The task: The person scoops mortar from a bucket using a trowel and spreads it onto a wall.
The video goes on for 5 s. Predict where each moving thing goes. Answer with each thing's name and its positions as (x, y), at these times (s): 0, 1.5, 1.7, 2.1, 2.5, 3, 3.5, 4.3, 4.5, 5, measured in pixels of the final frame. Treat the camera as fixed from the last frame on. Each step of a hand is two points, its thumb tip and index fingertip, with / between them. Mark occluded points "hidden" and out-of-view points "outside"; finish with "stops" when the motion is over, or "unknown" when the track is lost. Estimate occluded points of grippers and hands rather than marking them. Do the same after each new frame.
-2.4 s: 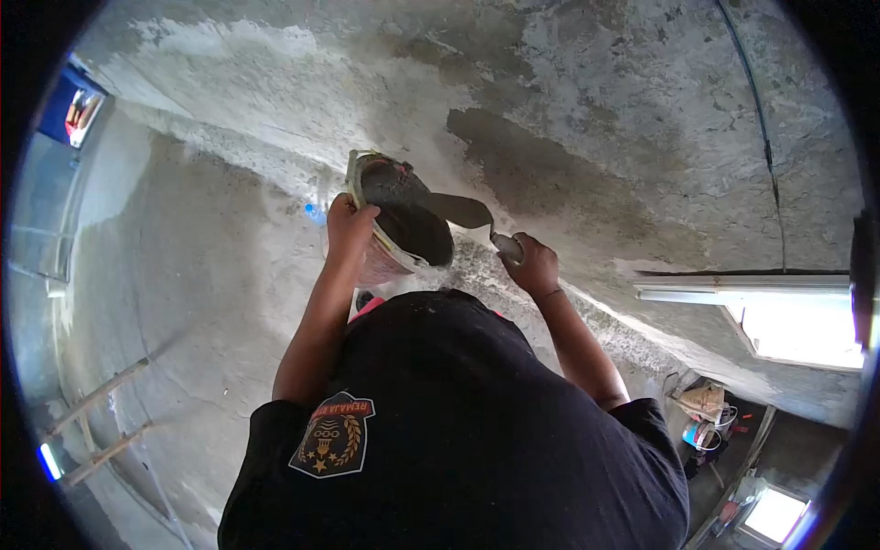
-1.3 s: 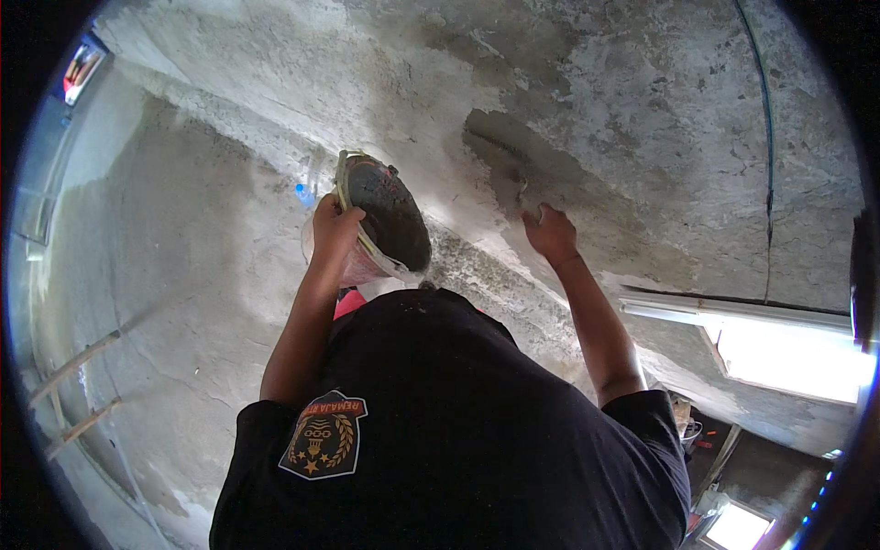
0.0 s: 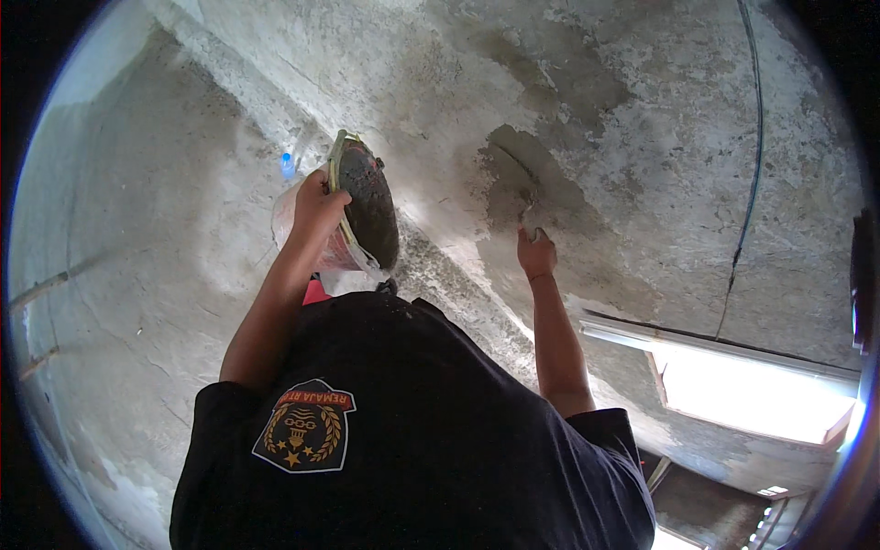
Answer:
plastic mortar bucket: (351, 210) (336, 196) (332, 196) (327, 192) (330, 189) (327, 190) (325, 195) (387, 189) (400, 192) (419, 193)
pointed metal trowel: (523, 184) (521, 208) (516, 203) (521, 207) (517, 213) (514, 210) (502, 216) (432, 227) (440, 228) (459, 199)
left hand: (347, 196)/(341, 181) (331, 180)/(330, 170) (327, 180)/(327, 169) (322, 176)/(323, 163) (322, 172)/(321, 161) (311, 179)/(313, 164) (307, 184)/(306, 168) (361, 158)/(356, 149) (372, 164)/(368, 153) (399, 161)/(395, 148)
right hand: (519, 226)/(532, 232) (508, 248)/(514, 264) (501, 244)/(507, 262) (505, 249)/(506, 268) (502, 255)/(501, 272) (508, 253)/(519, 264) (500, 257)/(509, 267) (474, 267)/(484, 254) (484, 265)/(494, 250) (505, 239)/(515, 226)

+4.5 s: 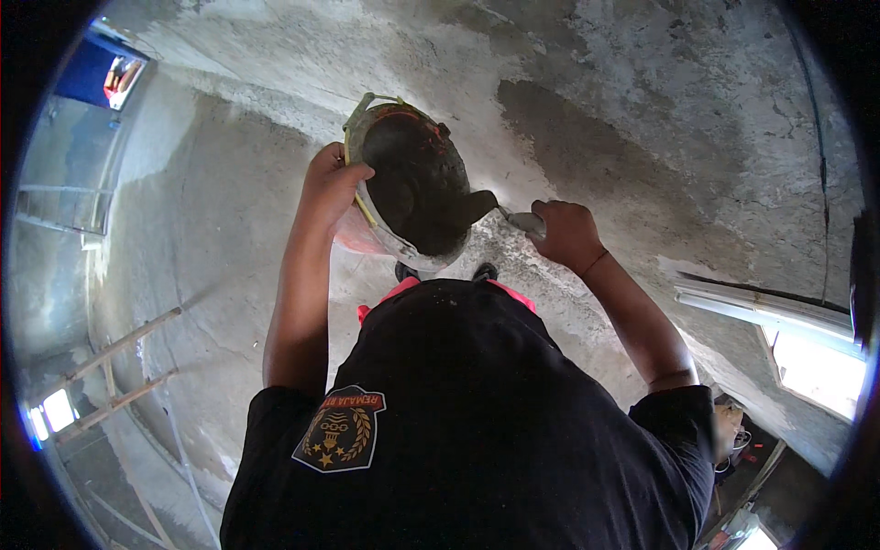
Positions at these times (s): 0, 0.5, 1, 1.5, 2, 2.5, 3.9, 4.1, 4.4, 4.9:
plastic mortar bucket: (406, 184) (420, 181) (420, 184) (418, 181) (428, 186) (411, 196) (411, 205) (406, 209) stops
pointed metal trowel: (474, 206) (486, 173) (470, 189) (498, 191) (545, 191) (566, 155) (572, 161) (564, 159) (572, 172) (571, 166)
left hand: (366, 169)/(365, 159) (385, 159)/(384, 147) (394, 165)/(391, 153) (395, 171)/(388, 166) (404, 181)/(398, 174) (393, 191)/(387, 184) (392, 199)/(386, 191) (390, 203)/(384, 196) (384, 206)/(377, 202) (386, 201)/(380, 194)
right hand: (532, 236)/(540, 217) (548, 203)/(555, 186) (531, 211)/(535, 197) (542, 229)/(554, 215) (560, 246)/(580, 237) (578, 208)/(593, 206) (574, 209)/(589, 215) (565, 216)/(581, 223) (575, 222)/(590, 226) (578, 215)/(595, 213)

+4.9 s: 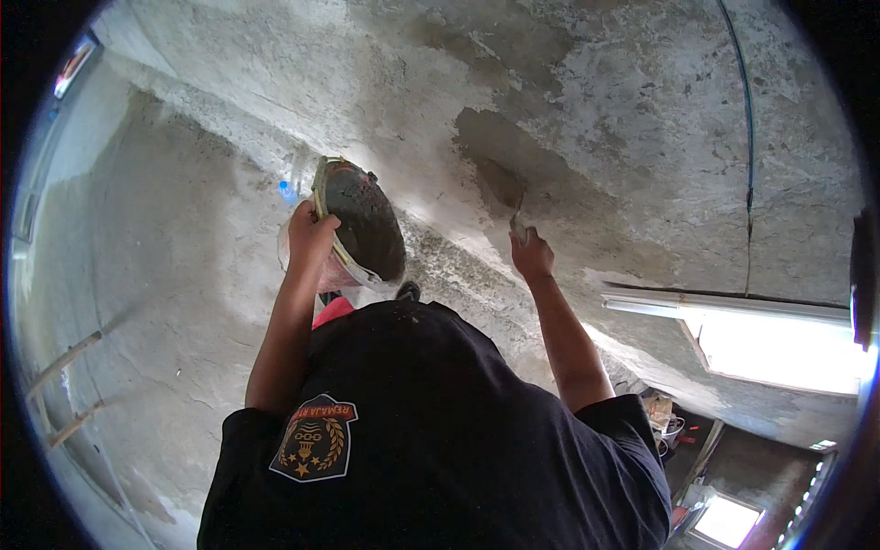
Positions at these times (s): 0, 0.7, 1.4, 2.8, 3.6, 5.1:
plastic mortar bucket: (352, 225) (348, 230) (358, 227) (402, 236) (404, 225) (364, 226)
pointed metal trowel: (506, 190) (504, 174) (485, 182) (426, 237) (451, 231) (506, 192)
left hand: (334, 219)/(327, 212) (329, 226)/(323, 219) (329, 220)/(322, 216) (362, 229)/(357, 216) (382, 211)/(373, 204) (344, 221)/(338, 212)
right hand: (512, 235)/(526, 232) (510, 221)/(527, 214) (499, 224)/(517, 215) (467, 254)/(468, 240) (486, 272)/(494, 257) (520, 227)/(525, 243)

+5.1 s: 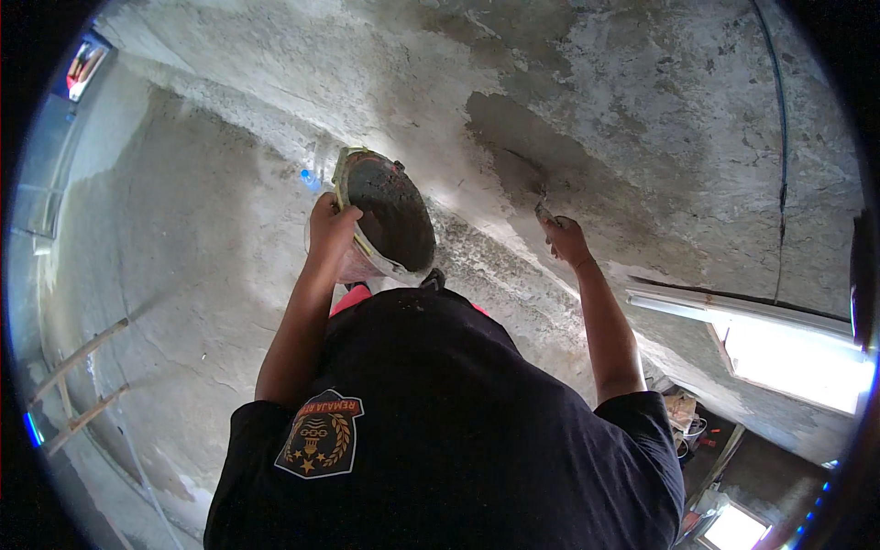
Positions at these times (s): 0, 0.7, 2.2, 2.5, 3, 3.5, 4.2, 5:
plastic mortar bucket: (378, 216) (370, 220) (364, 224) (363, 226) (352, 207) (354, 201) (369, 197) (390, 197)
pointed metal trowel: (528, 180) (514, 189) (522, 196) (525, 183) (429, 208) (401, 204) (405, 208) (453, 207)
left hand: (357, 211)/(352, 202) (349, 215)/(344, 205) (345, 220)/(340, 210) (343, 219)/(338, 212) (325, 196)/(321, 190) (317, 186)/(312, 179) (336, 177)/(331, 164) (365, 184)/(359, 180)
right hand: (542, 217)/(548, 233) (526, 223)/(533, 238) (533, 224)/(542, 246) (534, 218)/(544, 239) (468, 248)/(480, 237) (458, 227)/(460, 213) (462, 231)/(463, 212) (486, 253)/(498, 239)

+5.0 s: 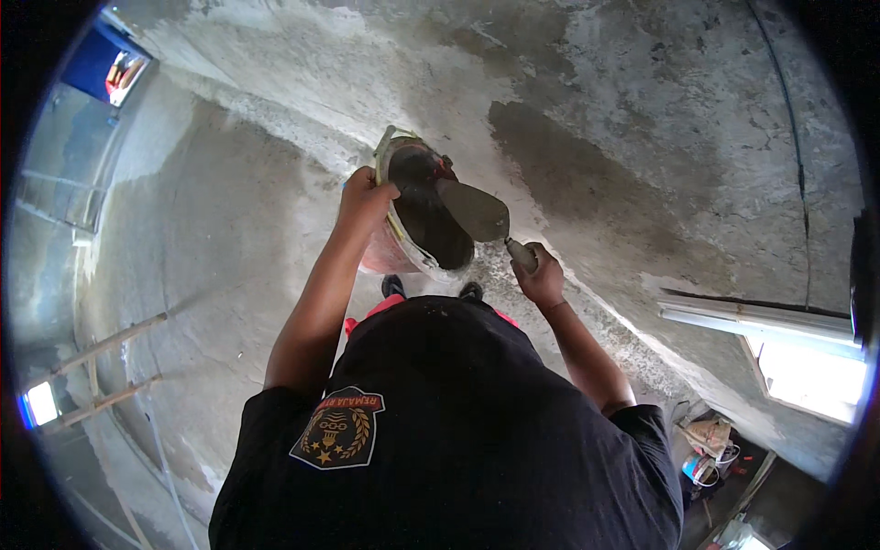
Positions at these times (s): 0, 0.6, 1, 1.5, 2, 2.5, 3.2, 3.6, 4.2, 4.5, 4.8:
plastic mortar bucket: (418, 205) (432, 201) (427, 194) (419, 198) (416, 203) (408, 209) (407, 229) stops
pointed metal trowel: (483, 217) (502, 221) (514, 204) (542, 178) (545, 180) (538, 174) (539, 190) (543, 192) (542, 190) (543, 197) (542, 172)
left hand: (393, 192)/(388, 188) (419, 188)/(414, 181) (414, 186)/(407, 178) (406, 190)/(399, 184) (403, 198)/(399, 187) (396, 205)/(392, 192) (393, 222)/(390, 210) (389, 218)/(383, 209) (385, 227)/(381, 220) stops
right hand: (515, 263)/(527, 249) (521, 272)/(538, 261) (534, 253)/(552, 242) (557, 228)/(571, 220) (559, 217)/(566, 238) (551, 216)/(558, 237) (551, 223)/(563, 245) (554, 230)/(566, 243) (554, 236)/(569, 240) (551, 234)/(564, 235) (552, 212)/(568, 217)

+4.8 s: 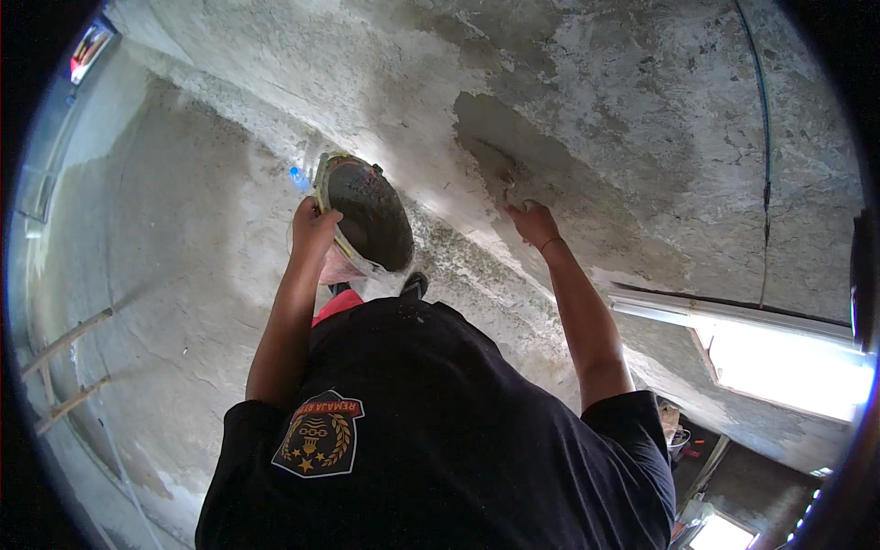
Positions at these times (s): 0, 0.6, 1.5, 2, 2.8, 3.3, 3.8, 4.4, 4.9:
plastic mortar bucket: (359, 220) (344, 224) (332, 225) (316, 220) (309, 214) (296, 219) (303, 220) (295, 240) (297, 244)
pointed metal trowel: (498, 166) (506, 203) (507, 182) (521, 193) (509, 190) (519, 209) (506, 194) (474, 162) (457, 164)
left hand: (337, 215)/(332, 207) (327, 217)/(324, 209) (316, 217)/(314, 207) (299, 216)/(298, 204) (287, 205)/(287, 195) (274, 213)/(272, 206) (273, 214)/(271, 207) (255, 233)/(251, 227) (252, 253)/(244, 242)
right hand: (506, 206)/(520, 212) (512, 235)/(525, 249) (518, 210)/(535, 229) (531, 230)/(550, 243) (515, 215)/(534, 236) (524, 242)/(540, 254) (511, 225)/(523, 240) (481, 214)/(496, 206) (467, 211)/(480, 207)

